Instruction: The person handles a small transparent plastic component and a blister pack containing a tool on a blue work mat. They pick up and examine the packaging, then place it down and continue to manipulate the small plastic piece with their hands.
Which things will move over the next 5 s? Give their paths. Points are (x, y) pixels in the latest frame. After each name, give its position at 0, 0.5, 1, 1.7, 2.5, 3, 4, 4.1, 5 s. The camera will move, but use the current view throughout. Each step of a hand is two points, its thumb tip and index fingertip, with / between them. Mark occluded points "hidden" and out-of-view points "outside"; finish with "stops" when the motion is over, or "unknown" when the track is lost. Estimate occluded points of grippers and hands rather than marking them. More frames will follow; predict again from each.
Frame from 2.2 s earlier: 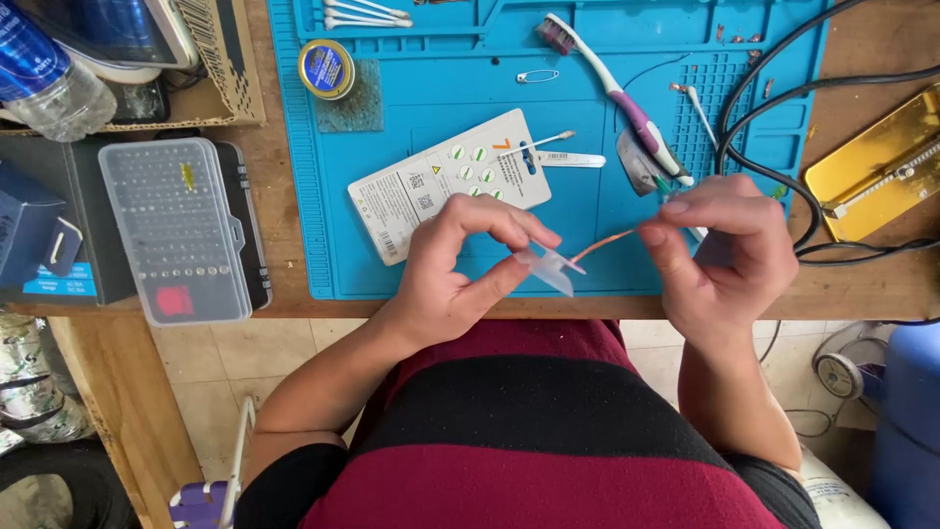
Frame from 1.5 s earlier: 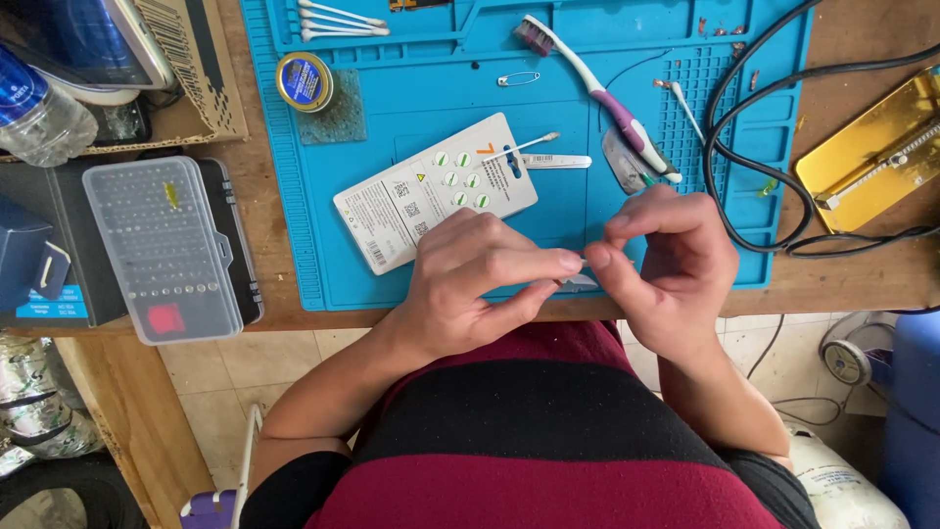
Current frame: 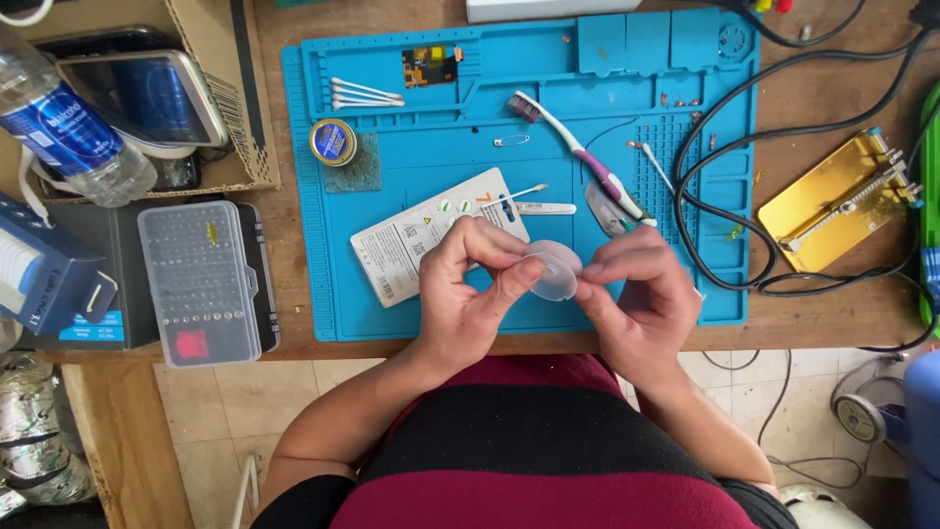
clear plastic spool of copper wick: (552, 270) (565, 258) (569, 268) (576, 250) (578, 229) (573, 222) (582, 223) (585, 223) (547, 291)
left hand: (541, 261)/(518, 264) (547, 242)/(526, 255) (557, 248)/(536, 265) (553, 231)/(542, 255) (550, 231)/(551, 252) (556, 230)/(556, 256) (584, 273)/(567, 261) (581, 271)/(570, 259) (552, 256)/(543, 259)
right hand: (570, 276)/(589, 273) (575, 279)/(606, 252) (549, 303)/(583, 250) (557, 272)/(596, 249) (557, 259)/(592, 244) (566, 263)/(581, 238) (560, 260)/(596, 236) (563, 252)/(597, 235) (543, 306)/(546, 294)

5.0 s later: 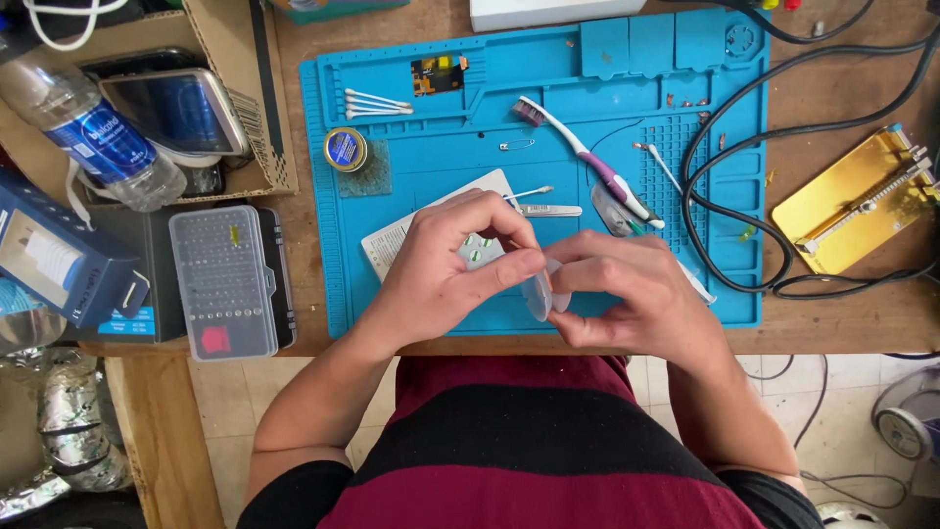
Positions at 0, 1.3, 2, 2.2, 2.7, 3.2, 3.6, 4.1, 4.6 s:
clear plastic spool of copper wick: (542, 289) (545, 287) (567, 262) (583, 252) (571, 246) (570, 258) (564, 261) stops
left hand: (545, 255)/(538, 258) (534, 261)/(528, 255) (552, 243)/(543, 255) (557, 255)/(548, 263) (561, 276)/(547, 273) (557, 290)/(547, 285) (555, 295)/(545, 288) stops
right hand: (540, 305)/(542, 293) (538, 326)/(559, 278) (557, 292)/(593, 275) (567, 290)/(598, 275) (595, 298)/(603, 240) (584, 279)/(607, 271) (558, 293)/(587, 278) (560, 310)/(602, 275) (553, 303)/(587, 285)

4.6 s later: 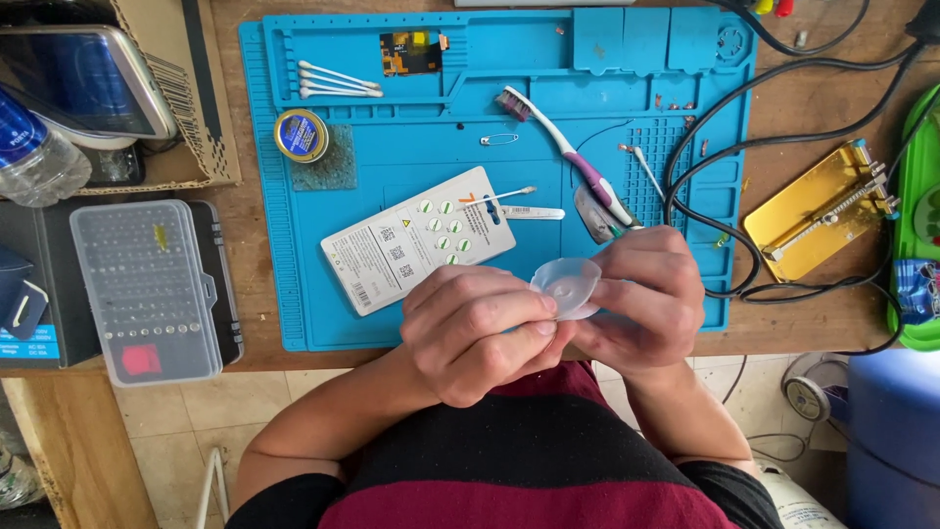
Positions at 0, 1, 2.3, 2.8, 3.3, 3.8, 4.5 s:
clear plastic spool of copper wick: (567, 288) (563, 285) (565, 296) (539, 337) (542, 336) (544, 301) (585, 310)
left hand: (566, 337)/(555, 326) (571, 343)/(560, 329) (569, 326)/(547, 331) (552, 316)/(534, 304) (535, 288)/(530, 287) (521, 261)/(512, 254) (547, 284)/(539, 288)
right hand: (549, 326)/(583, 305) (537, 327)/(594, 286) (559, 320)/(589, 342) (532, 372)/(560, 311) (534, 383)/(566, 342) (535, 334)/(565, 300) (569, 345)/(614, 307)

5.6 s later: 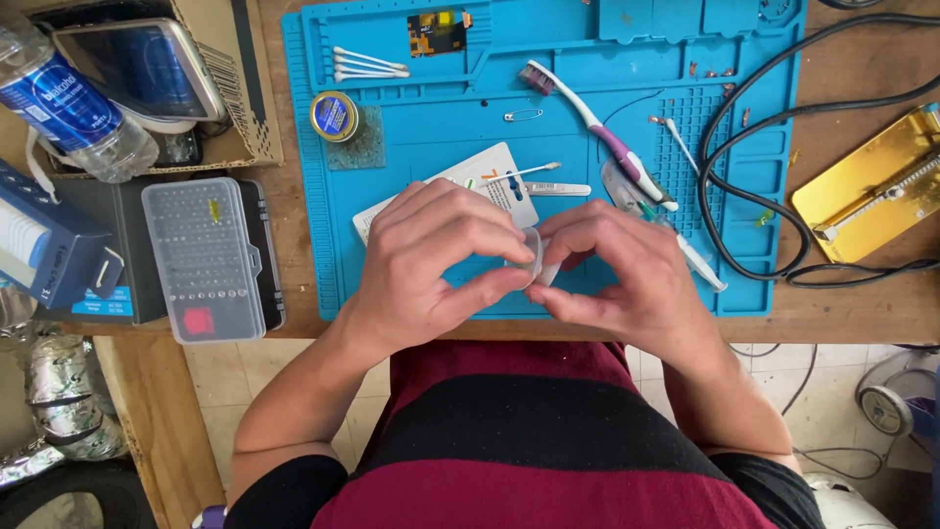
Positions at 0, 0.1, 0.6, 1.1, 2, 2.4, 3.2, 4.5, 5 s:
clear plastic spool of copper wick: (533, 259) (530, 260) (513, 256) (504, 292) (509, 296) (516, 299) (537, 292) (562, 241) (572, 242)
left hand: (535, 273)/(532, 260) (533, 298)/(529, 266) (522, 271)/(502, 281) (499, 287)/(488, 274) (497, 288)/(503, 257) (507, 301)/(508, 275) (513, 292)/(508, 277) (548, 238)/(550, 203) (541, 220)/(558, 214)
right hand: (529, 284)/(544, 265) (528, 288)/(544, 264) (512, 294)/(529, 267) (500, 303)/(507, 284) (514, 304)/(530, 293) (524, 301)/(542, 294) (555, 296)/(570, 283) (591, 250)/(592, 248) (601, 240)/(591, 237)

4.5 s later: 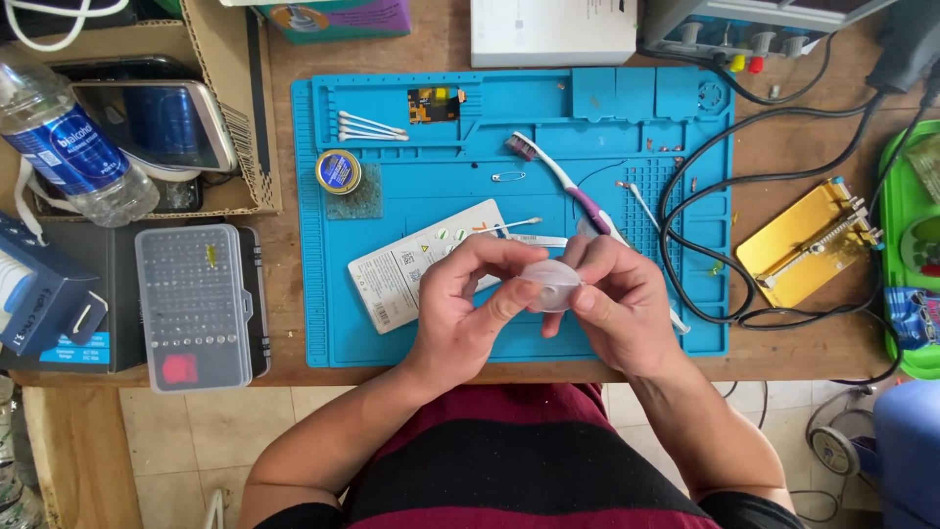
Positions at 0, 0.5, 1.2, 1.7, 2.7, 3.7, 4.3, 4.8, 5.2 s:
clear plastic spool of copper wick: (549, 285) (557, 287) (550, 270) (558, 268) (549, 284) (523, 233) hidden hidden hidden
left hand: (537, 282)/(538, 252) (529, 267)/(543, 262) (525, 266)/(521, 273) (520, 259)/(526, 274) (520, 284)/(513, 296) (450, 327)/(439, 342) (449, 334)/(443, 347) (545, 361)/(501, 372) (498, 372)/(582, 259)
right hand: (574, 293)/(574, 292) (583, 284)/(572, 282) (551, 305)/(575, 262) (574, 302)/(577, 234) (851, 242)/(755, 181) (549, 229)/(553, 278) outside (775, 228)/(731, 185) (706, 210)/(697, 172)

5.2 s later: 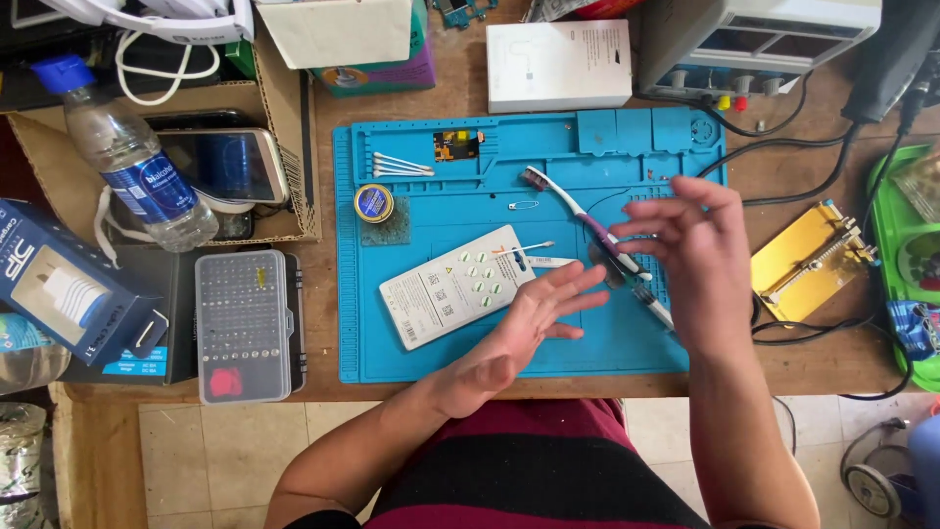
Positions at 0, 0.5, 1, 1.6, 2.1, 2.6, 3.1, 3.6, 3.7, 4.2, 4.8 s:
purple and white toothbrush: (589, 222) (593, 234) (558, 325) (555, 311) (527, 155) (259, 2) outside outside outside outside hidden
left hand: (510, 355)/(581, 267) (567, 387)/(596, 333) (480, 321)/(501, 319) (445, 281)/(469, 274) (423, 288)/(420, 235) (452, 333)/(478, 308) (456, 337)/(480, 318) (467, 341)/(488, 324) (467, 342)/(488, 325) (476, 343)/(493, 326) (563, 356)/(537, 361)
right hand: (688, 222)/(679, 192) (592, 241)/(597, 233) (653, 357)/(640, 318) (661, 321)/(674, 297) (641, 209)/(679, 198) (364, 47)/(402, 26) (357, 95)/outside (307, 88)/outside (317, 37)/outside (406, 157)/(387, 91) (641, 319)/(671, 313)

